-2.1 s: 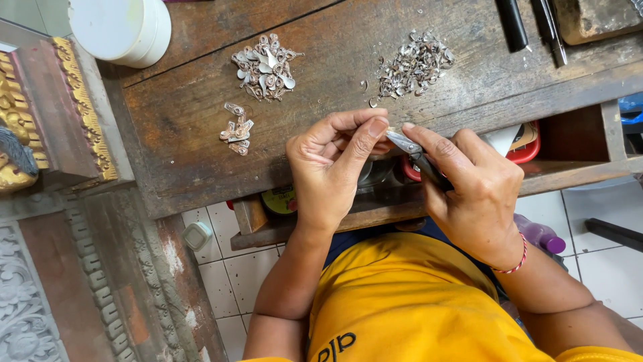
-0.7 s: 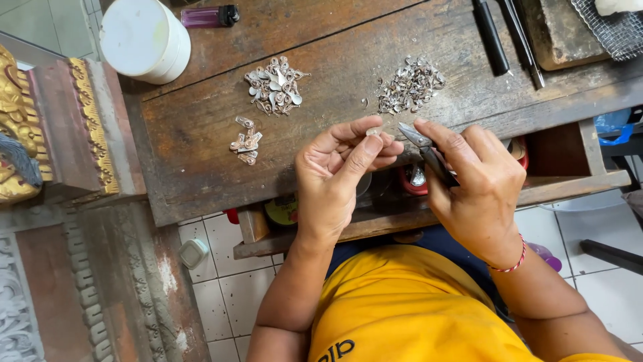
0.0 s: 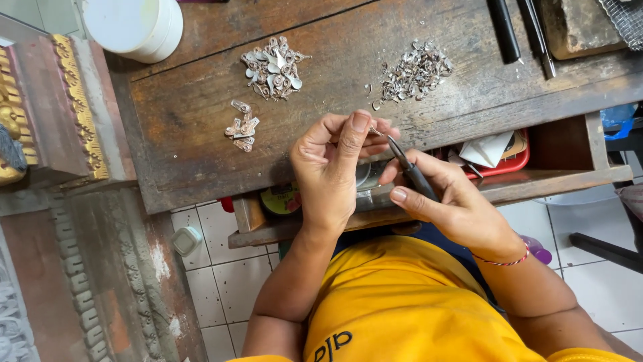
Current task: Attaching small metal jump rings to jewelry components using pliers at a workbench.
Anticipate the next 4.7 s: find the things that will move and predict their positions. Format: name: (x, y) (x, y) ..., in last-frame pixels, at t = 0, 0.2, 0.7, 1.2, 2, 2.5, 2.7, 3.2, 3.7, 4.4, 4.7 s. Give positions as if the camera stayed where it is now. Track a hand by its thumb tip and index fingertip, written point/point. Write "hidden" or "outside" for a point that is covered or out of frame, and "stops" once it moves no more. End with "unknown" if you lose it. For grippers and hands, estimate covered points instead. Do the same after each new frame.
black-handled pliers: (411, 171) (412, 172) (414, 171) (442, 160) (435, 162) (424, 161) (424, 162) (426, 163) (423, 164) stops
silver teardrop jewelry component: (374, 129) (378, 132) (383, 132) (380, 129) (381, 123) (393, 138) (395, 140) (395, 139) (394, 139) stops
left hand: (362, 118)/(374, 131) (365, 119)/(377, 133) (371, 119)/(380, 133) (367, 118)/(377, 124) (376, 130)/(381, 116) (387, 145)/(392, 130) (389, 148)/(394, 129) (392, 146)/(396, 129) (389, 146)/(398, 131) stops
right hand: (392, 191)/(385, 187) (391, 192)/(381, 183) (391, 189)/(383, 181) (412, 170)/(418, 146) (418, 160)/(423, 132) (427, 165)/(415, 127) (426, 165)/(417, 127) (435, 165)/(419, 126) (432, 169)/(415, 127) (430, 171)/(412, 126) (426, 171)/(409, 126)

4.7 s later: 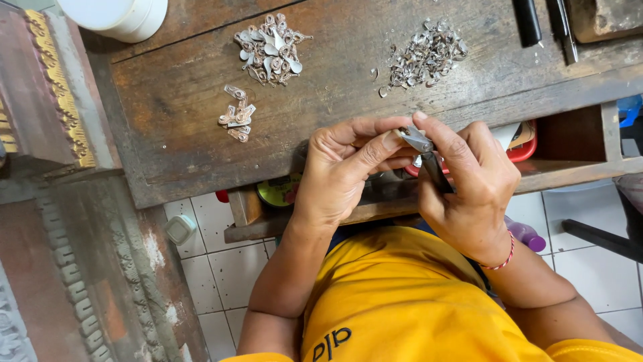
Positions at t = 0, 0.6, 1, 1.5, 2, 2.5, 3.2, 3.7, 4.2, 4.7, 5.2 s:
black-handled pliers: (430, 159) (429, 159) (430, 158) (437, 161) (440, 155) (439, 157) (439, 146) (448, 153) (442, 158) stops
silver teardrop jewelry component: (400, 131) (399, 130) (400, 129) (411, 133) (412, 127) (413, 128) (407, 116) (413, 119) (400, 121) (401, 127) (399, 130)
left hand: (395, 141)/(405, 122) (396, 138)/(408, 123) (396, 136)/(404, 119) (406, 142)/(414, 124) (410, 139)/(409, 117) (409, 142)/(411, 122) (402, 125)/(405, 107) (412, 134)/(409, 110) (404, 131)/(389, 114) (402, 140)/(393, 123) (401, 144)/(396, 124)
right hand: (436, 164)/(421, 116) (436, 167)/(419, 123) (442, 166)/(423, 121) (447, 170)/(427, 125) (452, 170)/(432, 120) (451, 173)/(426, 124) (455, 175)/(423, 122) (434, 163)/(424, 119) (432, 166)/(422, 120) (442, 160)/(432, 128) (440, 158)/(431, 129)

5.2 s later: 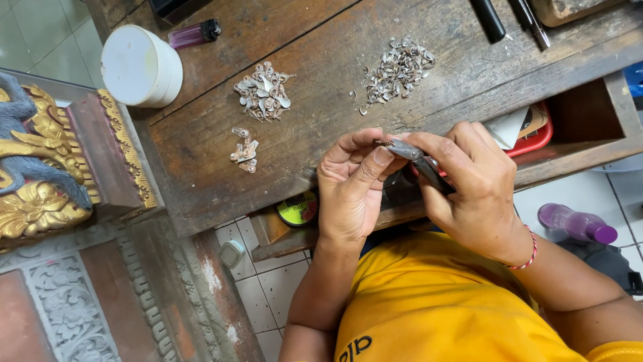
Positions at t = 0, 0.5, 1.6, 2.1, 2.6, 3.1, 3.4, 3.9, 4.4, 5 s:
silver teardrop jewelry component: (381, 142) (382, 142) (383, 142) (391, 132) (386, 123) (388, 128) (389, 133) (390, 137) stops
left hand: (385, 154)/(378, 137) (384, 156)/(378, 130) (384, 156)/(375, 128) (396, 147)/(372, 117) (387, 133)/(373, 107) (388, 138)/(381, 111) (389, 144)/(380, 116) (388, 146)/(379, 119) (383, 146)/(378, 120) (388, 150)/(377, 122)
right hand: (424, 161)/(406, 137) (434, 177)/(402, 142) (436, 182)/(408, 146) (405, 183)/(402, 171) (400, 178)/(401, 171) (403, 180)/(393, 168) (402, 184)/(396, 174) (402, 185)/(396, 178) (401, 185)/(392, 175) (400, 186)/(396, 183)

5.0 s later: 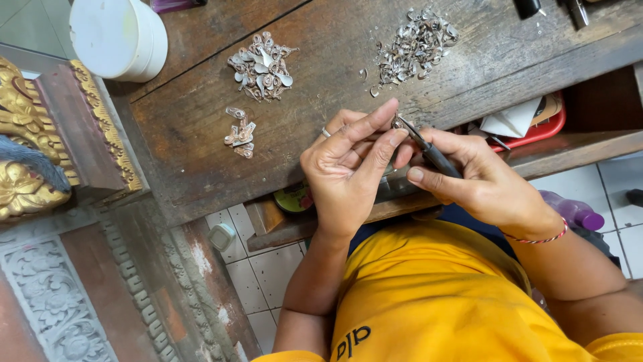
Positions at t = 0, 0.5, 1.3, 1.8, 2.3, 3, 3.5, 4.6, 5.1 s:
black-handled pliers: (430, 151) (429, 153) (461, 135) (466, 134) (472, 131) (478, 137) (475, 132) (455, 141) (411, 152)
silver teardrop jewelry component: (398, 123) (400, 125) (378, 102) (362, 86) (341, 97) (233, 106) (233, 106) hidden hidden
left hand: (398, 135)/(388, 104) (400, 138)/(388, 108) (347, 105)/(362, 80) (341, 106)/(359, 72) (335, 111)/(337, 84) (187, 107)/(174, 91) (231, 86)/(222, 79) (228, 109)/(234, 118) (276, 118)/(268, 116)
right hand: (407, 175)/(403, 170) (408, 176)/(401, 173) (437, 161)/(434, 153) (441, 161)/(439, 149) (449, 160)/(444, 149) (456, 164)/(452, 155) (453, 162)/(451, 154) (433, 167)/(409, 131) (393, 176)/(374, 110)

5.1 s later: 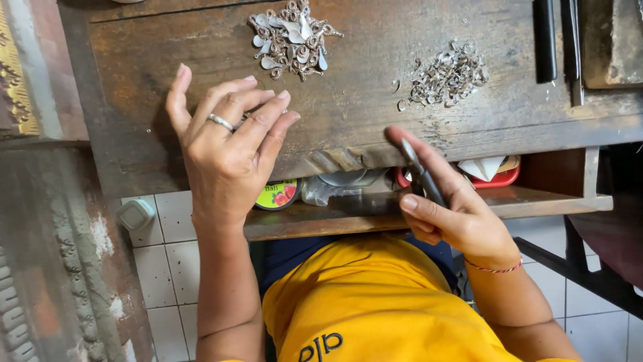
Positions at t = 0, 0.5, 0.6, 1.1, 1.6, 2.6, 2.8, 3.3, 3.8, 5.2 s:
black-handled pliers: (423, 179) (436, 176) (422, 189) (444, 174) (443, 188) (429, 188) (429, 193) (430, 204) (428, 200) (420, 196)
silver filigree jewelry component: hidden hidden hidden hidden hidden (407, 149) (408, 158) (409, 171) (403, 165) (400, 155)
left hand: (296, 107)/(287, 103) (306, 118)/(297, 117) (304, 118)/(294, 119) (297, 108)/(284, 111) (340, 154)/(332, 147) (401, 167)/(393, 152) (401, 174)/(398, 159) (401, 189)/(398, 175) (395, 179)/(393, 161) (398, 175)/(396, 150)
right hand: (404, 198)/(392, 129) (407, 184)/(401, 139) (396, 189)/(390, 156) (429, 170)/(411, 145) (420, 189)/(403, 172) (408, 211)/(397, 185) (407, 214)/(397, 192) (410, 222)/(401, 207) (404, 220)/(400, 216) (401, 224)/(390, 212)

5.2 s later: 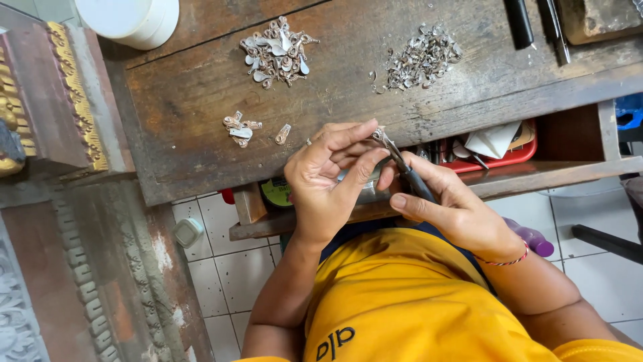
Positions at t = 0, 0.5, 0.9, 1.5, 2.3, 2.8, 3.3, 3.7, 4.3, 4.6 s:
black-handled pliers: (408, 171) (408, 180) (408, 180) (409, 184) (406, 187) (410, 190) (408, 192) (408, 193) (423, 178) (433, 180)
silver filigree jewelry component: (380, 134) (380, 144) (380, 142) (383, 153) (383, 156) (389, 157) (389, 162) (389, 164) (411, 148) (421, 153)
left hand: (380, 152)/(371, 128) (378, 161)/(372, 136) (381, 159)/(371, 137) (371, 149)/(377, 156) (372, 156)/(373, 162) (377, 159)/(376, 165) (376, 163)/(376, 167) (376, 165)/(377, 168) (395, 164)/(395, 140) (405, 165)/(404, 149)
right hand: (392, 200)/(383, 190) (393, 207)/(386, 200) (391, 202)/(387, 202) (394, 209)/(383, 202) (390, 212)/(383, 207) (391, 214)/(382, 206) (390, 216)/(379, 206) (389, 217)/(386, 215) (418, 190)/(409, 177) (426, 186)/(419, 170)

